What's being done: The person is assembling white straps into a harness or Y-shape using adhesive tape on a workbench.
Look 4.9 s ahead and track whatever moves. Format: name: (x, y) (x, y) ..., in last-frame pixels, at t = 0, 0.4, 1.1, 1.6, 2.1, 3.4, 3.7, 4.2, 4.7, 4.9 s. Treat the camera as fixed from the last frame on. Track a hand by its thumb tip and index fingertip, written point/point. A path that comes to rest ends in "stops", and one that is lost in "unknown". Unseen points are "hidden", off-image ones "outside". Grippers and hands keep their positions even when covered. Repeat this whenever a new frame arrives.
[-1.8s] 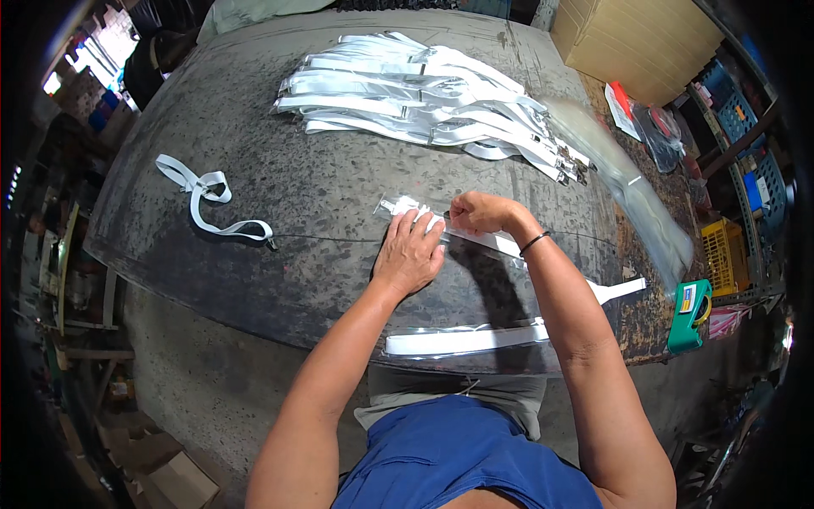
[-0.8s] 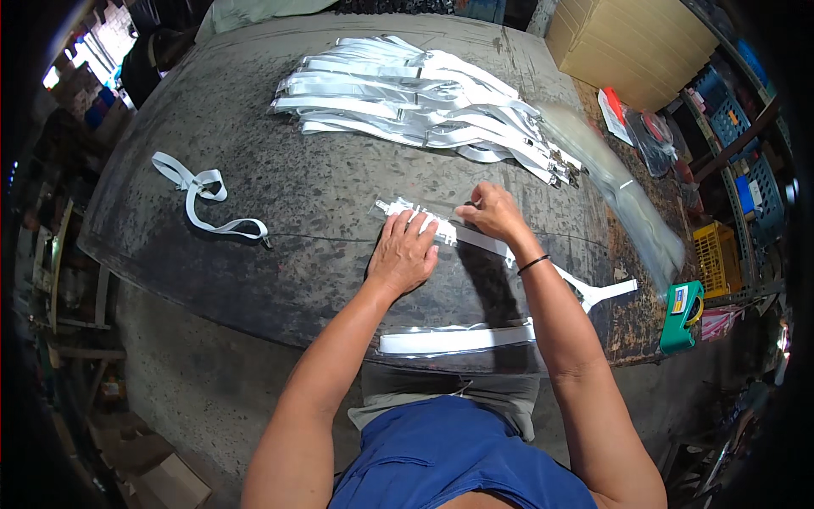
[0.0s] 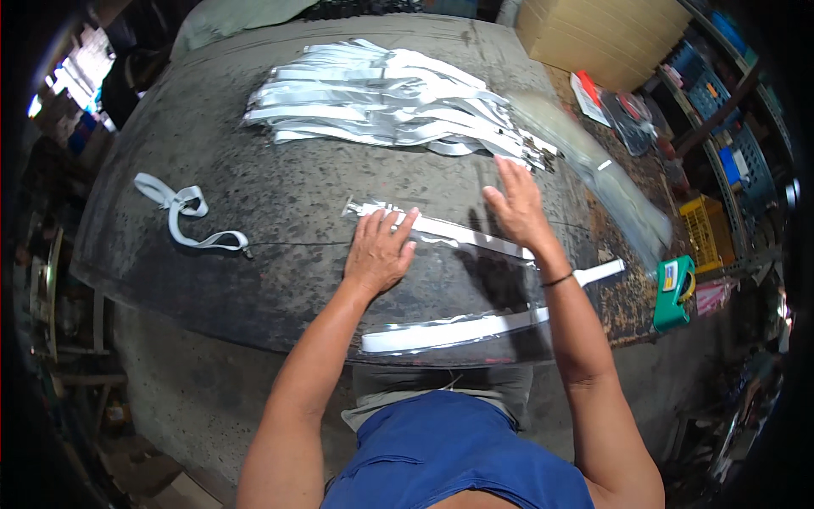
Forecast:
white Y-shaped suspenders in clear plastic sleeves: (515, 251) (515, 251) (520, 246) (632, 232) (762, 200) (751, 232) (676, 372) hidden (674, 296) (636, 182)
left hand: (410, 246)/(410, 219) (402, 245)/(403, 218) (363, 253)/(359, 222) (341, 281)/(334, 262) (339, 289)/(332, 277) (454, 301)/(419, 176) (505, 430)/(569, 343) (526, 480)/(575, 447) (529, 340)/(526, 335) (487, 274)/(480, 266)
right hand: (484, 193)/(496, 160) (602, 270)/(602, 251) (581, 273)/(585, 260) (719, 145)/(721, 127) unknown

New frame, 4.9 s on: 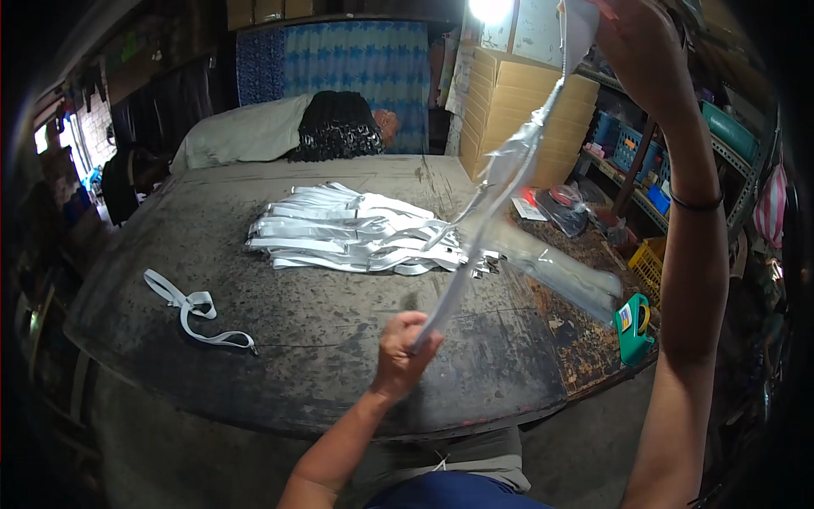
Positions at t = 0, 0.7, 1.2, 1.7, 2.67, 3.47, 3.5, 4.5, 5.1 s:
white Y-shaped suspenders in clear plastic sleeves: (477, 242) (496, 291) (507, 337) (523, 289) (567, 333) (364, 191) (361, 189) hidden hidden
left hand: (445, 345)/(439, 342) (507, 403)/(518, 341) (460, 391)/(512, 400) (429, 470)/(470, 440) (472, 492)/(491, 459) (260, 213)/(259, 201) (258, 208)/(258, 196) (254, 367)/(252, 362) (212, 317)/(204, 302)
right hand: (588, 9)/outside outside (599, 15)/outside (632, 78)/(624, 63) (669, 165)/(664, 159) (480, 190)/(480, 184) (473, 191)/(473, 185) (470, 336)/(468, 312) (448, 376)/(447, 362)

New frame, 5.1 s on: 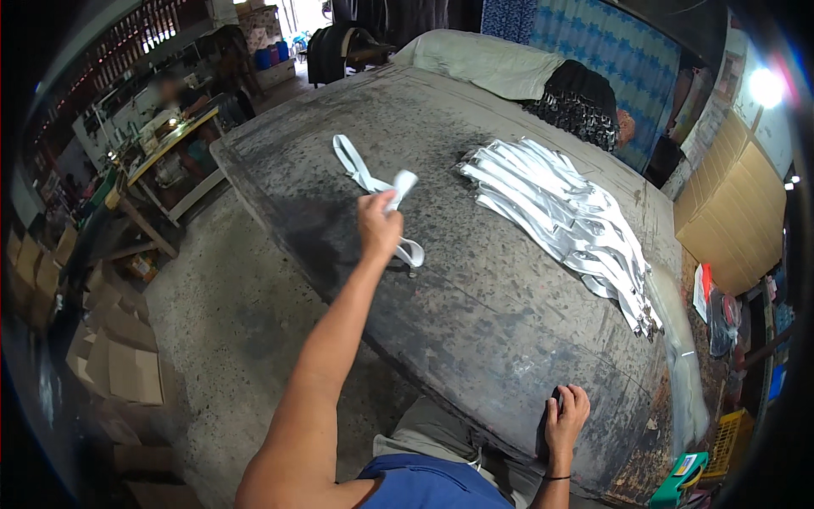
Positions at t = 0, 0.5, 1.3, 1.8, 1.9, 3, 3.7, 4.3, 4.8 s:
white Y-shaped suspenders with metal clips: (385, 193) (436, 301) (441, 315) (441, 316) (439, 320) (538, 428) (549, 423) (524, 404) (537, 387)
left hand: (394, 216)/(395, 198) (515, 392)/(528, 382) (443, 322)/(420, 298) (442, 313)/(439, 308) (455, 316)/(458, 316) (524, 460)/(558, 434) (446, 386)/(449, 376) (515, 399)/(534, 379) (512, 409)/(528, 391)
right hand: (551, 403)/(561, 390) (534, 396)/(525, 377) (456, 447)/(447, 432) (459, 449)/(451, 437) (480, 441)/(476, 429) (557, 413)/(583, 417) (633, 415)/(634, 425) (562, 422)/(574, 426) (547, 429)/(569, 411)

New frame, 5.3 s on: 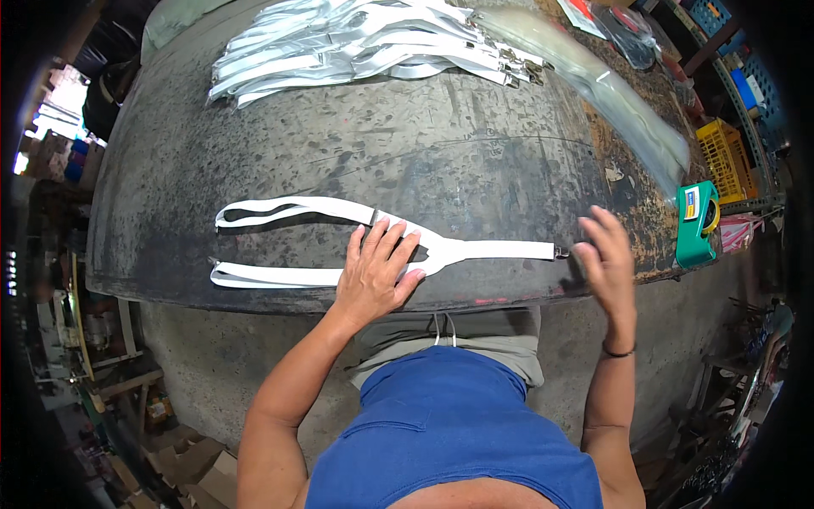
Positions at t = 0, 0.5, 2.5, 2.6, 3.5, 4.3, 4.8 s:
blue terry cloth: hidden hidden (757, 164) (694, 189) (523, 224) stops
left hand: (420, 274)/(419, 238) (405, 289)/(411, 260) (438, 268)/(421, 226) (433, 267)/(418, 228) (437, 279)/(428, 242) (438, 280)/(429, 242) unknown
right hand: (582, 247)/(587, 222) (752, 110)/(750, 104) unknown

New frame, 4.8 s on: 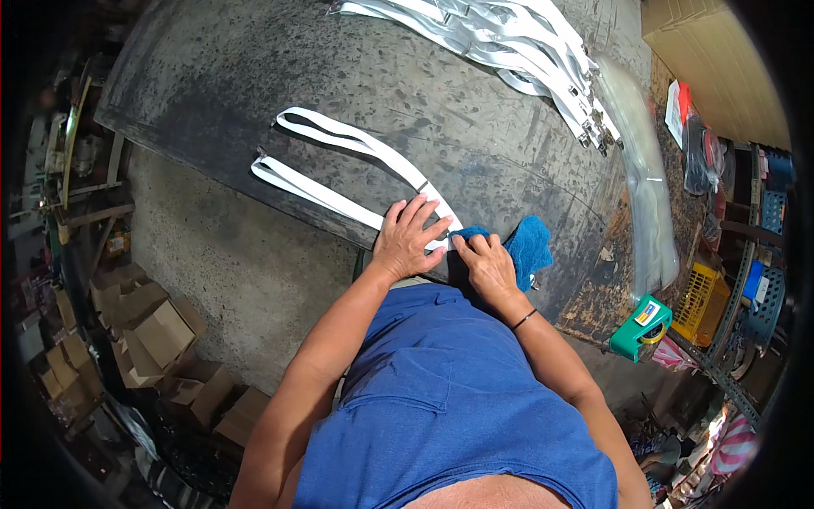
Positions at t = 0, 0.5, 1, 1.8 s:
right hand: (474, 259)/(458, 240) (476, 266)/(462, 246) (481, 259)/(467, 238) (497, 274)/(485, 254)

